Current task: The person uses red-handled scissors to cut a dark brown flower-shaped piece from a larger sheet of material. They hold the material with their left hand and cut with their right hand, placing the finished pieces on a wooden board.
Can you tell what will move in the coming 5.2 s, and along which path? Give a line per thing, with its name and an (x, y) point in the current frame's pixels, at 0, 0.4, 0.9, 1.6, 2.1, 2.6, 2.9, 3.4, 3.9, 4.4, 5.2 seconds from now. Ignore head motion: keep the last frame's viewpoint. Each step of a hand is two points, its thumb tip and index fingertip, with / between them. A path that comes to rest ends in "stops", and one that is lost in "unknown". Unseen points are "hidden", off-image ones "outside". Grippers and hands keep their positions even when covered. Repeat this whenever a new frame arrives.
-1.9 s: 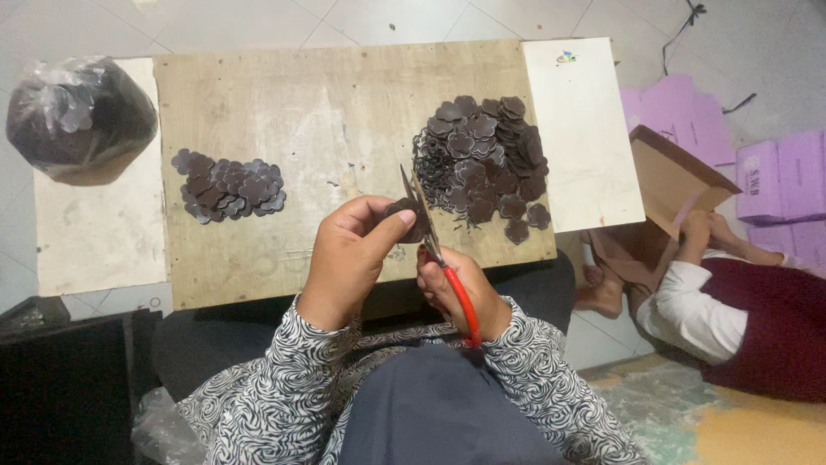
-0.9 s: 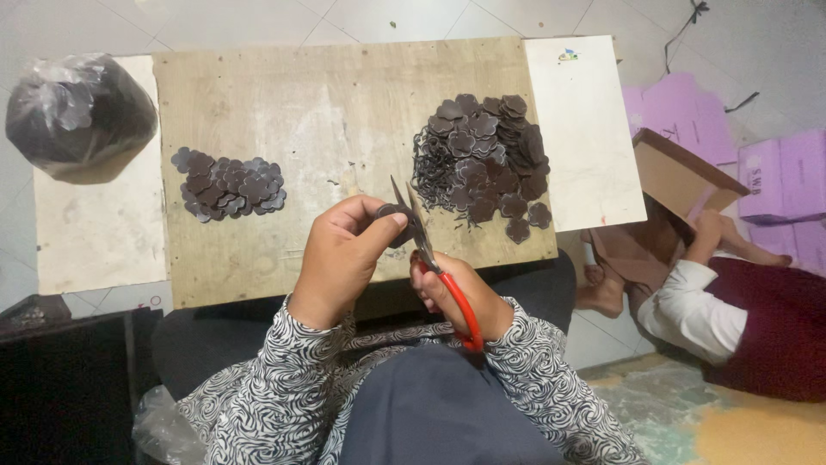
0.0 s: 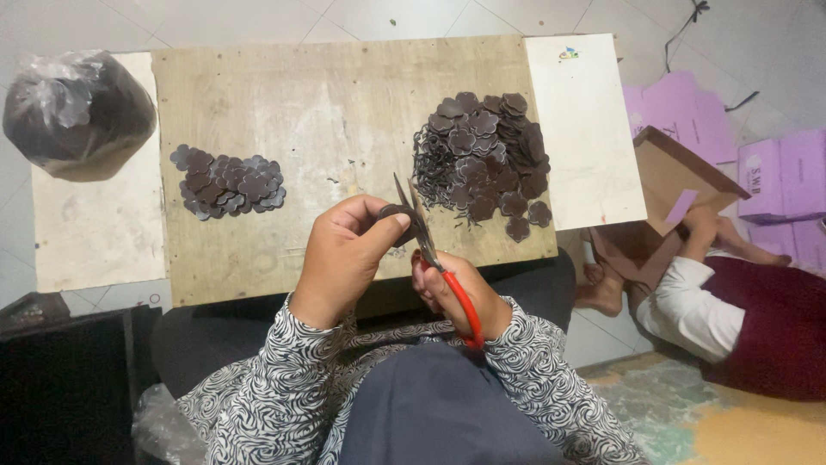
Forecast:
dark brown flower-shaped piece: (398, 222) (394, 223) (389, 219) (383, 224) (383, 224) (403, 205) (401, 202) (407, 205) (399, 202) (396, 202) (405, 205)
left hand: (401, 219)/(403, 220) (398, 219)/(400, 220) (394, 217)/(397, 220) (393, 221)/(393, 226) (393, 223)/(394, 226) (409, 218)/(415, 206) (406, 208)/(411, 207) (410, 211)/(417, 212) (403, 209)/(409, 210) (400, 210)/(404, 211) (408, 213)/(407, 222)

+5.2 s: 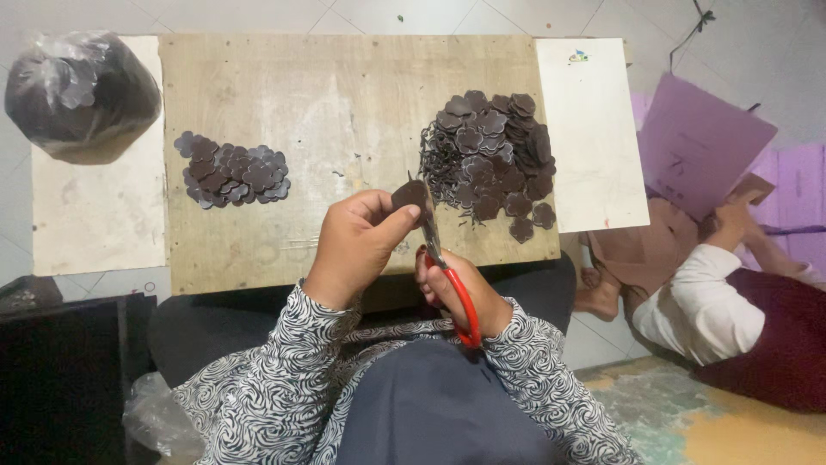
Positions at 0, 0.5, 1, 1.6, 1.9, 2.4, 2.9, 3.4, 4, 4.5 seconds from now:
dark brown flower-shaped piece: (410, 201) (412, 201) (410, 200) (415, 203) (413, 201) (415, 210) (416, 215) (407, 225) stops
left hand: (413, 210)/(412, 219) (414, 209)/(414, 219) (412, 207)/(412, 218) (416, 214)/(411, 229) (412, 209)/(413, 207) (417, 216)/(418, 210) (420, 220)/(424, 218) (412, 229)/(416, 234) stops

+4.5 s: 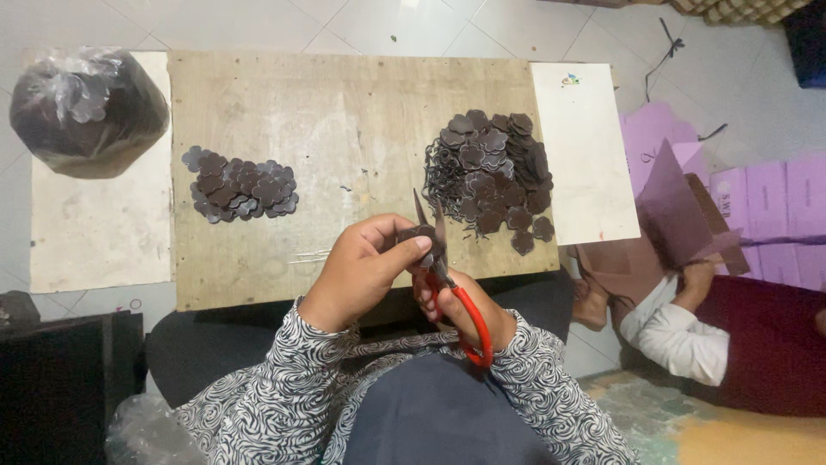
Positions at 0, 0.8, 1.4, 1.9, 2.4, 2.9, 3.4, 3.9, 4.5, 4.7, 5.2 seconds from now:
dark brown flower-shaped piece: (417, 242) (419, 234) (410, 230) (406, 230) (400, 230) (399, 229) (392, 225) (401, 218) stops
left hand: (421, 243)/(426, 248) (425, 234)/(428, 236) (409, 228)/(415, 225) (407, 227)/(411, 229) (403, 227)/(407, 229) (400, 227)/(404, 232) (394, 223)/(400, 224) (405, 221)/(412, 218) (410, 223)/(414, 225) (409, 223)/(413, 227) (403, 217)/(409, 214)
right hand: (447, 294)/(426, 301) (442, 277)/(427, 291) (433, 277)/(426, 292) (429, 280)/(421, 295) (429, 280)/(419, 295) (425, 280)/(417, 293) (422, 280)/(415, 293) (427, 271)/(419, 288) (431, 274)/(422, 290) stops

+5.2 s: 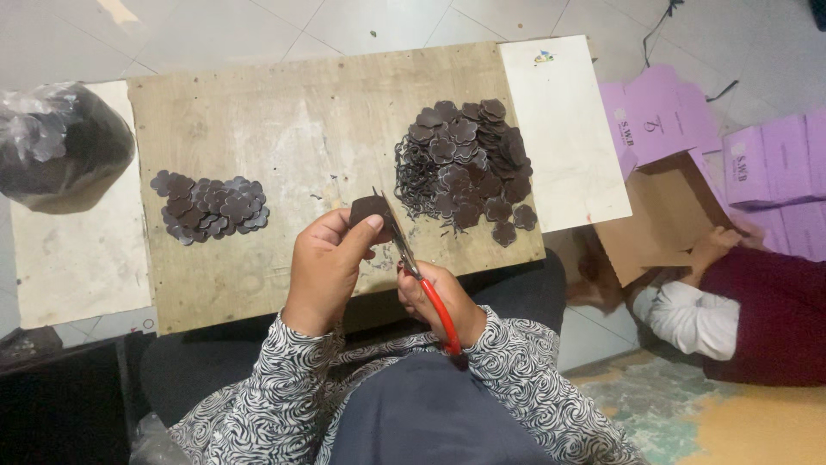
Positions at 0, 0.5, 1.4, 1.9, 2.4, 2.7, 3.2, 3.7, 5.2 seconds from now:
dark brown flower-shaped piece: (372, 217) (389, 221) (378, 217) (381, 220) (377, 222) (379, 221) (386, 229) (387, 228) (393, 236)
left hand: (374, 220)/(383, 216) (391, 225)/(399, 226) (377, 221)/(386, 226) (382, 227)/(393, 232) (380, 230)/(386, 236) (377, 228)/(384, 232) (384, 238)/(387, 245) (386, 236)/(394, 244) (391, 241)/(396, 238)
right hand: (406, 280)/(403, 295) (413, 276)/(406, 291) (406, 277)/(401, 293) (414, 282)/(410, 299) (409, 283)/(407, 298) (408, 283)/(406, 298) (409, 291)/(405, 302) (413, 284)/(410, 302) (419, 291)/(399, 305)

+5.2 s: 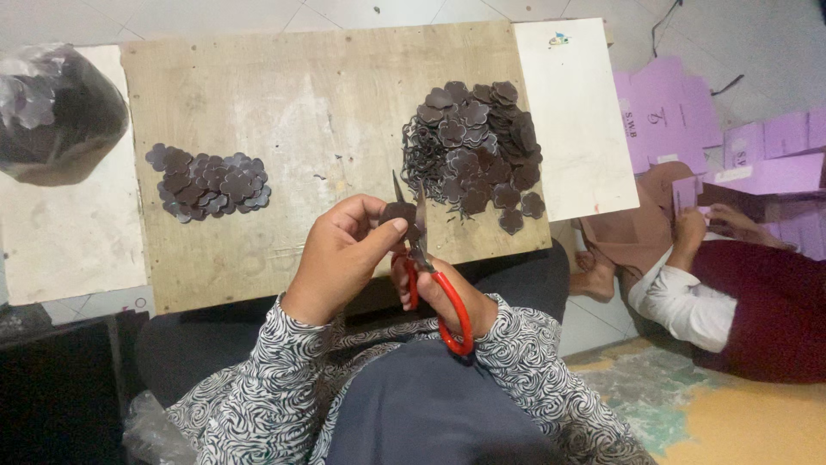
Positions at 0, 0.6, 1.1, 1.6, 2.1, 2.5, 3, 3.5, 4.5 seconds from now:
dark brown flower-shaped piece: (399, 220) (398, 228) (401, 223) (396, 221) (388, 218) (381, 218) (382, 220) (379, 220) (397, 206)
left hand: (397, 225)/(402, 222) (398, 234)/(402, 241) (402, 228)/(403, 234) (391, 219)/(395, 228) (386, 215)/(393, 216) (383, 213)/(388, 214) (389, 217)/(393, 219) (386, 215)/(388, 216) (402, 218)/(404, 224)
right hand: (426, 277)/(403, 290) (428, 281)/(406, 291) (420, 267)/(397, 271) (420, 268)/(412, 283) (415, 265)/(410, 282) (413, 266)/(411, 286) (413, 269)/(406, 285) (412, 270)/(407, 285) (420, 260)/(405, 277)

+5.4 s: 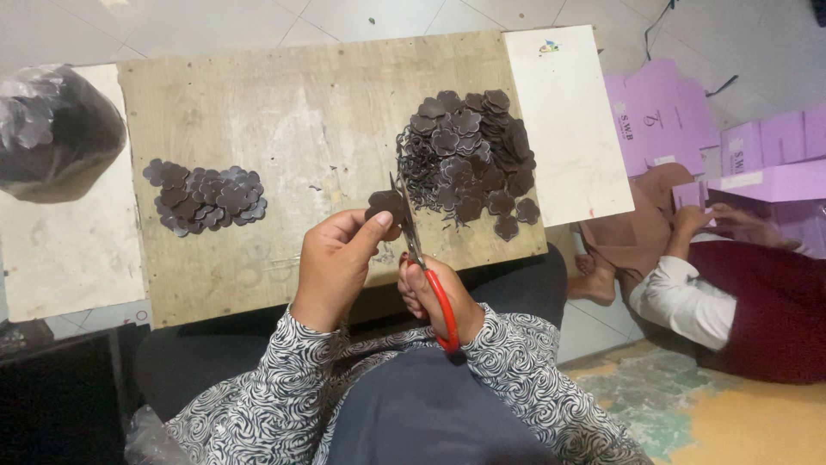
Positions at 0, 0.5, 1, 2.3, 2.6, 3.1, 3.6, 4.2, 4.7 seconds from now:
red-handled scissors: (421, 262) (415, 268) (416, 268) (413, 274) (412, 275) (412, 279) (419, 275) stops
dark brown flower-shaped piece: (386, 213) (380, 218) (377, 217) (379, 222) (377, 223) (380, 229) (391, 233) (396, 232) (400, 229)
left hand: (381, 219)/(391, 222) (378, 227)/(383, 230) (376, 222)/(381, 228) (375, 233)/(378, 240) (372, 233)/(376, 240) (371, 233)/(371, 229) (386, 234)/(387, 233) (392, 235)/(395, 240) (396, 233)/(397, 239)
right hand: (414, 267)/(411, 289) (409, 278)/(405, 292) (410, 278)/(407, 295) (405, 286)/(402, 298) (405, 288)/(402, 302) (405, 292)/(401, 301) (415, 289)/(397, 296) (420, 284)/(400, 297) (418, 275)/(408, 292)

